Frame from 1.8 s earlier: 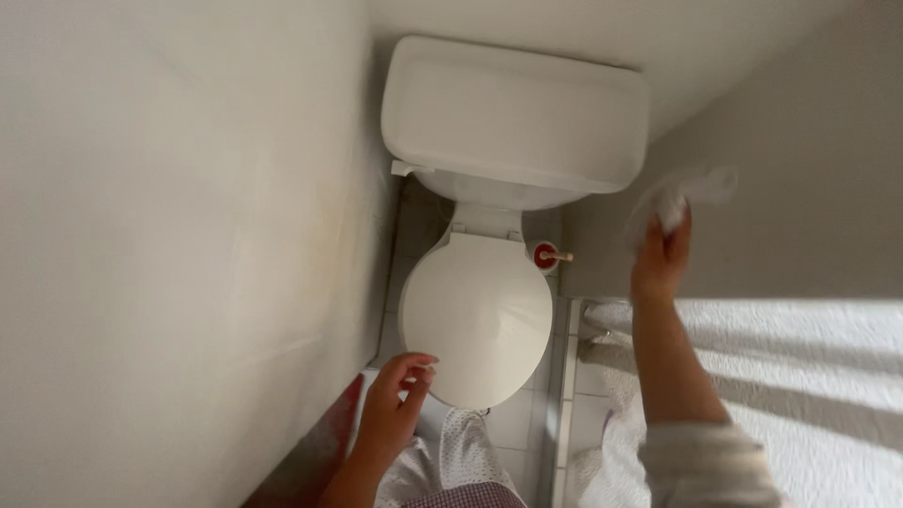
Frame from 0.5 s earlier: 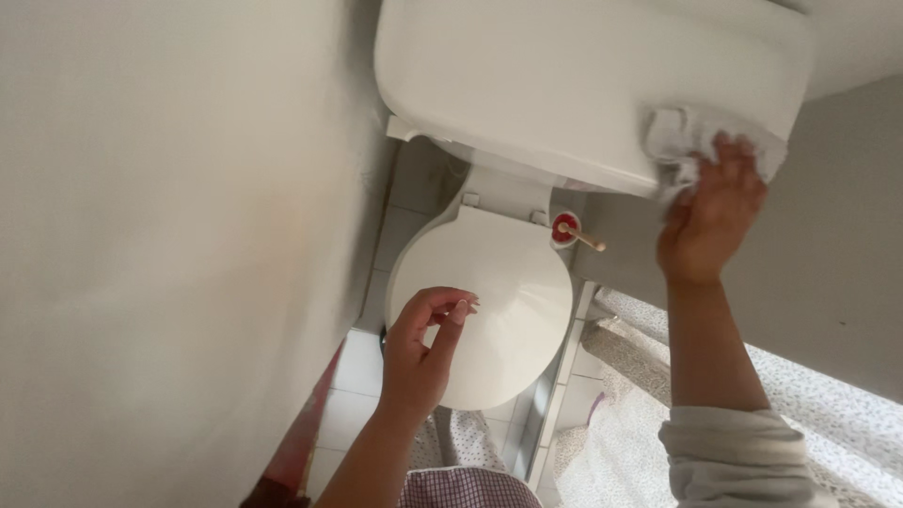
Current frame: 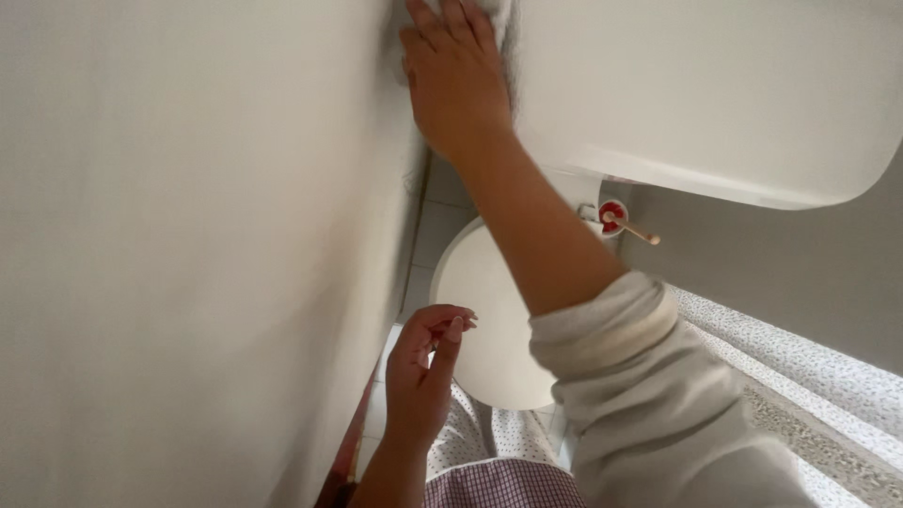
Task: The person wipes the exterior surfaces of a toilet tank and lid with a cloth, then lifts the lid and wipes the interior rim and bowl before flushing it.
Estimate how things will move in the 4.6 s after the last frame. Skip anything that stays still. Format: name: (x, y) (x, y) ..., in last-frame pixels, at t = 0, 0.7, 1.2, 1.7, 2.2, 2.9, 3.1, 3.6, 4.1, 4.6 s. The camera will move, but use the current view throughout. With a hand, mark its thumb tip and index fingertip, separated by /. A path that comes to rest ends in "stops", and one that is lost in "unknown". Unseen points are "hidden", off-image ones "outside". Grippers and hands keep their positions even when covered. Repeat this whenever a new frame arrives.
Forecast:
light grey cleaning cloth: (473, 17) (836, 65) (476, 46) (686, 94) (895, 142) (457, 337) (467, 445) outside outside outside
left hand: (458, 323)/(467, 314) (489, 331)/(498, 323) (462, 330)/(474, 319) (468, 320)/(479, 310) (493, 333)/(502, 325) (383, 410)/(393, 386) outside/(367, 488) outside outside outside
right hand: (411, 65)/(407, 30) (774, 132)/(806, 84) (471, 77)/(447, 50) (811, 35)/outside (871, 195)/(886, 149) (509, 332)/(474, 285) (570, 437)/(492, 383) outside outside outside

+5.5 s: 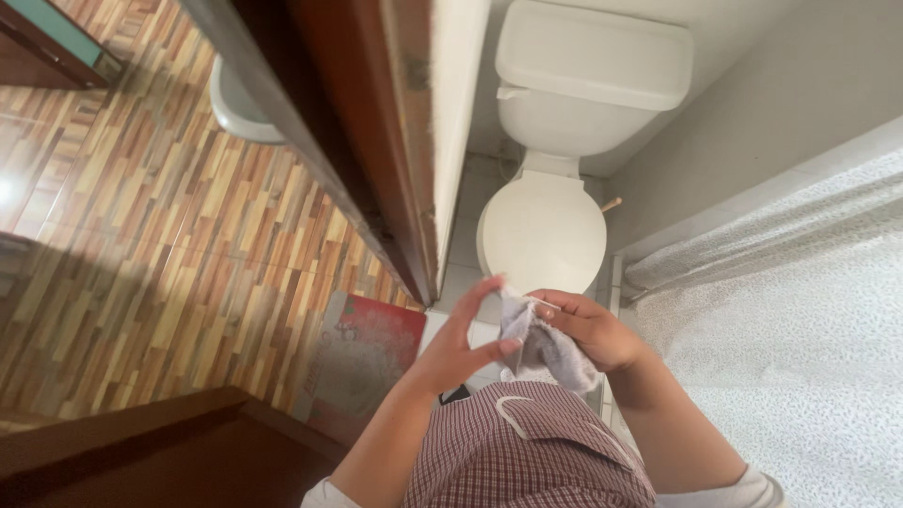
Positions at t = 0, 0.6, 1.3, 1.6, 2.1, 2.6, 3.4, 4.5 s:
light grey cleaning cloth: (540, 339) (638, 251) (611, 77) (610, 52) (500, 71) (655, 82) (521, 83) (562, 81)
left hand: (516, 347)/(499, 279) (599, 244)/(603, 226) (566, 145)/(565, 136) (555, 149)/(557, 146) (548, 152)/(552, 152) (566, 156)/(569, 154) (549, 164)/(553, 167) (557, 169)/(559, 171)
right hand: (541, 308)/(515, 311) (657, 249)/(634, 236) (600, 97)/(624, 75) (602, 62)/(608, 54) (488, 70)/(482, 55) (668, 73)/(667, 54) (530, 73)/(520, 62) (572, 113)/(551, 87)

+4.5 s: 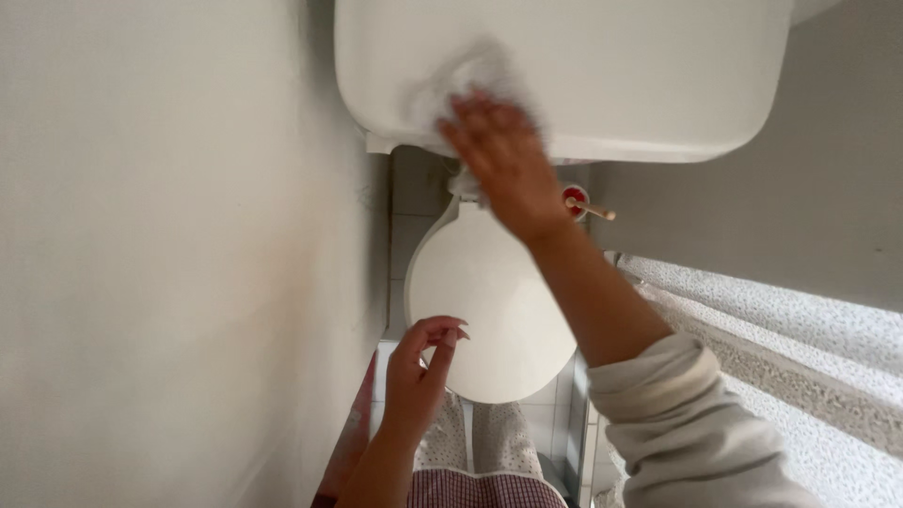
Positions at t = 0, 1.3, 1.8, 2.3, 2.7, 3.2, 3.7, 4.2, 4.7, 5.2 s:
light grey cleaning cloth: (470, 96) (564, 480) (548, 422) (479, 323) (498, 228) (555, 322) (396, 353) (507, 236) (536, 361) (442, 401)
left hand: (454, 333)/(461, 324) outside (482, 443)/(474, 421) (402, 375)/(404, 364) (388, 361)/(392, 342) (370, 369)/(384, 341) (357, 372)/(364, 339) (375, 382)/(388, 349) (365, 397)/(380, 360) (369, 411)/(385, 373)
right hand: (496, 161)/(446, 117) outside/(570, 451) (547, 428)/(540, 411) (472, 359)/(483, 328) (469, 269)/(483, 242) (535, 347)/(552, 320) (412, 399)/(401, 375) (470, 262)/(494, 234) (517, 384)/(534, 362) (453, 432)/(438, 411)

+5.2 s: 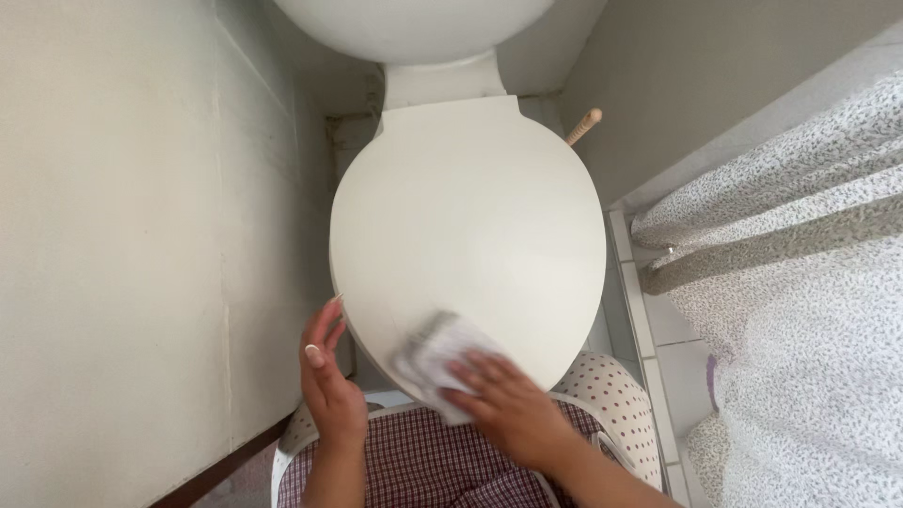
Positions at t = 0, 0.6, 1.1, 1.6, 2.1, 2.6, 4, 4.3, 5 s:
light grey cleaning cloth: (444, 360) (395, 292) (513, 102) (461, 105) (384, 66) (461, 80) (493, 78) (523, 60) (471, 69)
left hand: (309, 347)/(336, 303) (353, 300)/(358, 262) (416, 251)/(386, 217) (421, 250)/(390, 217) (426, 237)/(396, 207) (427, 237)/(399, 210) (428, 236)/(406, 216) stops
right hand: (474, 407)/(443, 376) (410, 378)/(391, 334) (486, 146)/(498, 108) (486, 142)/(464, 115) (421, 88)/(393, 79) (520, 89)/(477, 88) (544, 82)/(515, 78) (542, 62)/(534, 45) (501, 85)/(469, 68)

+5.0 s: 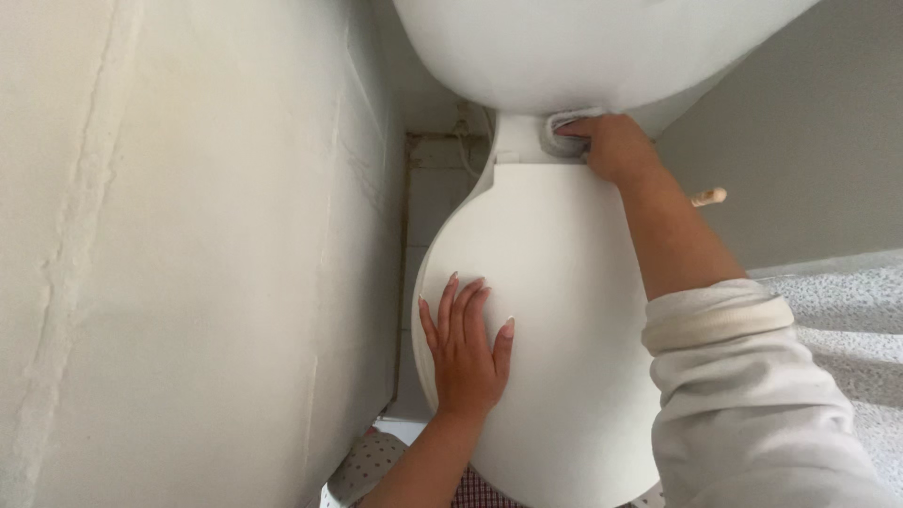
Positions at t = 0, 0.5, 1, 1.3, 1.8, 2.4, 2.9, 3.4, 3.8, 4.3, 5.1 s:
light grey cleaning cloth: (569, 133) (697, 183) outside (464, 92) (410, 60) (448, 109) outside (600, 118) (481, 117) outside outside
right hand: (598, 157)/(566, 131) (724, 155)/(720, 148) (553, 10)/outside (510, 126)/(472, 121) (447, 85)/(423, 64) (480, 127)/(461, 107) (746, 13)/outside (613, 91)/(609, 84) (519, 99)/(514, 84) (771, 19)/outside (465, 33)/(447, 9)

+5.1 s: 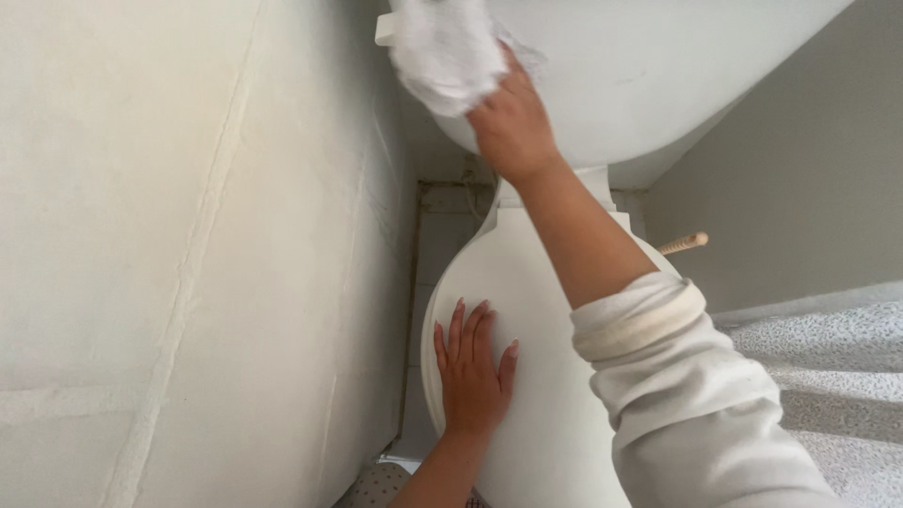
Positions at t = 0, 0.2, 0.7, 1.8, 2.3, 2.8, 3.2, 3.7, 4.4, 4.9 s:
light grey cleaning cloth: (449, 54) (417, 40) (510, 299) (597, 392) (433, 414) (640, 279) (488, 491) (709, 435) (884, 480) outside
white toilet seat lid: (564, 367) (564, 367) (564, 367) (564, 367) (564, 367) (564, 367) (564, 367) (555, 395) (683, 479) (822, 154)
left hand: (513, 342)/(490, 314) (512, 342)/(490, 313) (510, 344)/(486, 315) (400, 394)/(403, 359) (385, 463)/(395, 424) (407, 487)/(415, 450) (422, 482)/(424, 449) outside/(569, 499) outside (474, 326)/(408, 280)
right hand: (474, 96)/(458, 78) (435, 88)/(442, 84) (529, 250)/(508, 222) (618, 436)/(606, 395) (463, 469)/(435, 434) (608, 309)/(634, 269) outside (729, 450)/(728, 420) outside outside

